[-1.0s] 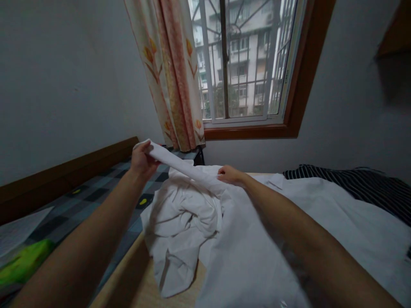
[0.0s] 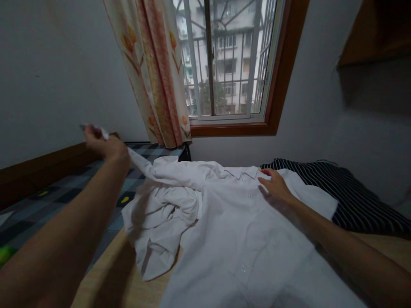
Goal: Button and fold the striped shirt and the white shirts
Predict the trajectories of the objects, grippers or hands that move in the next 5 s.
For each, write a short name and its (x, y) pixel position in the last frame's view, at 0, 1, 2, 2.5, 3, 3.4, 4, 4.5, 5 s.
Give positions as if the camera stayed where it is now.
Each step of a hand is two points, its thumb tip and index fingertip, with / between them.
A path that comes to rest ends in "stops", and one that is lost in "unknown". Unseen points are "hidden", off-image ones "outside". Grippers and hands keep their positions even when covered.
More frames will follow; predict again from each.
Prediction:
white collared shirt: (255, 231) (250, 236) (254, 238) (254, 238) (256, 240) (257, 241) (271, 247) (274, 250) (258, 249)
right hand: (259, 177)/(258, 171) (269, 250)/(258, 224) (311, 224)/(306, 205) (314, 194)/(317, 185) (300, 196)/(298, 182) outside outside outside (229, 255)/(227, 241)

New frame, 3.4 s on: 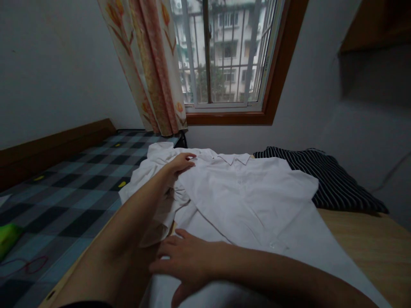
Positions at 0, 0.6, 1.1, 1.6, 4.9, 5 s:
white collared shirt: (244, 218) (253, 220) (256, 222) (242, 223) (236, 215) (239, 212)
left hand: (194, 165)/(196, 157) (194, 159)/(195, 147) (194, 154)/(193, 148) (194, 212)/(183, 218) (239, 169)/(237, 157) (237, 170)/(237, 158)
right hand: outside/(150, 273) outside/(188, 306) outside (217, 228)/(215, 217) unknown

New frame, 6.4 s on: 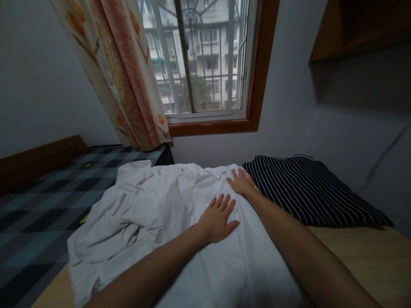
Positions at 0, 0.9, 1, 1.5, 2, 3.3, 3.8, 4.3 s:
white collared shirt: (228, 244) (231, 236) (232, 235) (235, 235) (232, 235) (237, 255) (229, 264) (228, 263)
left hand: (238, 223)/(235, 202) (238, 181)/(241, 182) (239, 181)/(245, 183) (229, 169)/(228, 171) (226, 163)/(226, 166) (234, 188)/(233, 175) (239, 213)/(238, 195) (242, 216)/(238, 196)
right hand: (228, 178)/(233, 170) (238, 168)/(242, 164) (241, 170)/(243, 165) (244, 171)/(243, 166) (225, 179)/(224, 173) unknown

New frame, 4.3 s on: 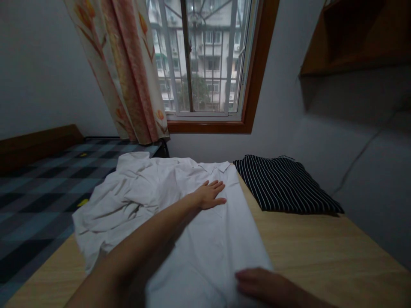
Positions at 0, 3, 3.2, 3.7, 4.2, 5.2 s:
white collared shirt: (212, 235) (224, 230) (225, 233) (224, 235) (223, 230) (222, 225)
left hand: (227, 202)/(226, 187) (200, 166)/(195, 159) (198, 175)/(195, 161) (209, 177)/(207, 167) (211, 187)/(205, 179) (205, 189)/(205, 180)
right hand: (254, 279)/(238, 255) (216, 271)/(209, 261) (220, 194)/(217, 179) (213, 181)/(214, 178) (208, 175)/(210, 175) (208, 170)/(208, 171)

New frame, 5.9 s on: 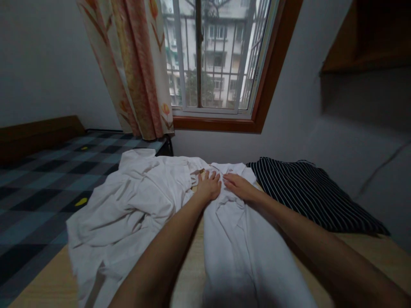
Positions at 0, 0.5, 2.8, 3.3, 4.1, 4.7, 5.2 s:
white collared shirt: (241, 240) (243, 239) hidden outside (244, 237) (244, 238) (245, 242)
left hand: (220, 183)/(220, 176) (230, 186)/(221, 174) unknown
right hand: (225, 188)/(220, 183) outside/(223, 293) unknown

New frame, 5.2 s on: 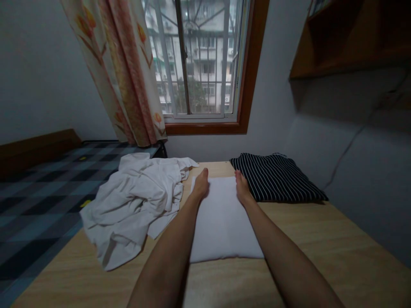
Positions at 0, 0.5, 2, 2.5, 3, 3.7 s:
white collared shirt: (223, 218) (220, 219) (252, 164) (277, 163) (277, 172) (277, 169)
left hand: (208, 170)/(210, 171) (216, 193)/(214, 179) unknown
right hand: (239, 170)/(234, 170) (209, 178)/(211, 175) (271, 155)/(264, 156) (298, 163)/(293, 155) (301, 170)/(302, 162) (274, 181)/(278, 173)

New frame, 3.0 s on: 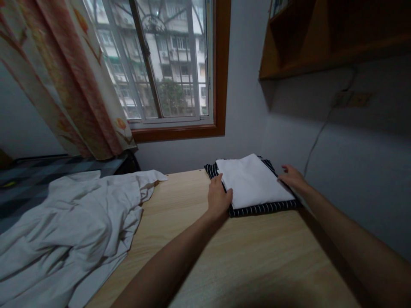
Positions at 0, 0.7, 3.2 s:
white collared shirt: (252, 182) (248, 184) (258, 209)
crumpled white shirt: (71, 227) (71, 227) (162, 222)
right hand: (276, 176)/(277, 166) (249, 192)/(254, 182) (213, 177)/(212, 173)

